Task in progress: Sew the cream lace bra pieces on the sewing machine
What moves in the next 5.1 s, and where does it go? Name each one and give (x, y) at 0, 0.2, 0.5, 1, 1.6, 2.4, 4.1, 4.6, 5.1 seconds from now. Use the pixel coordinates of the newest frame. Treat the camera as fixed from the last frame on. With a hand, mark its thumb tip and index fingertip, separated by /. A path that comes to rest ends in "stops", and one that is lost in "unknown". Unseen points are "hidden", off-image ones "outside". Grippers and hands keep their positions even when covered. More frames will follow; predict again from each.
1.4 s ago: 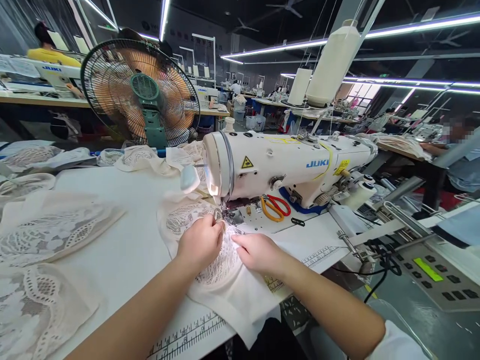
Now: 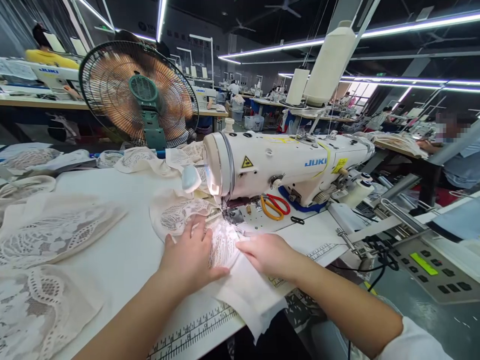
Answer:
cream lace bra piece: (221, 247) (220, 244) (215, 237) (213, 228) (211, 220) (207, 214) (196, 205) stops
left hand: (226, 268)/(209, 231) (225, 262)/(208, 227) (216, 249)/(200, 221) (212, 239)/(199, 213) (208, 225)/(194, 204) (235, 263)/(230, 238) (219, 241)/(229, 238) (227, 248)/(228, 240) (222, 237)/(226, 238)

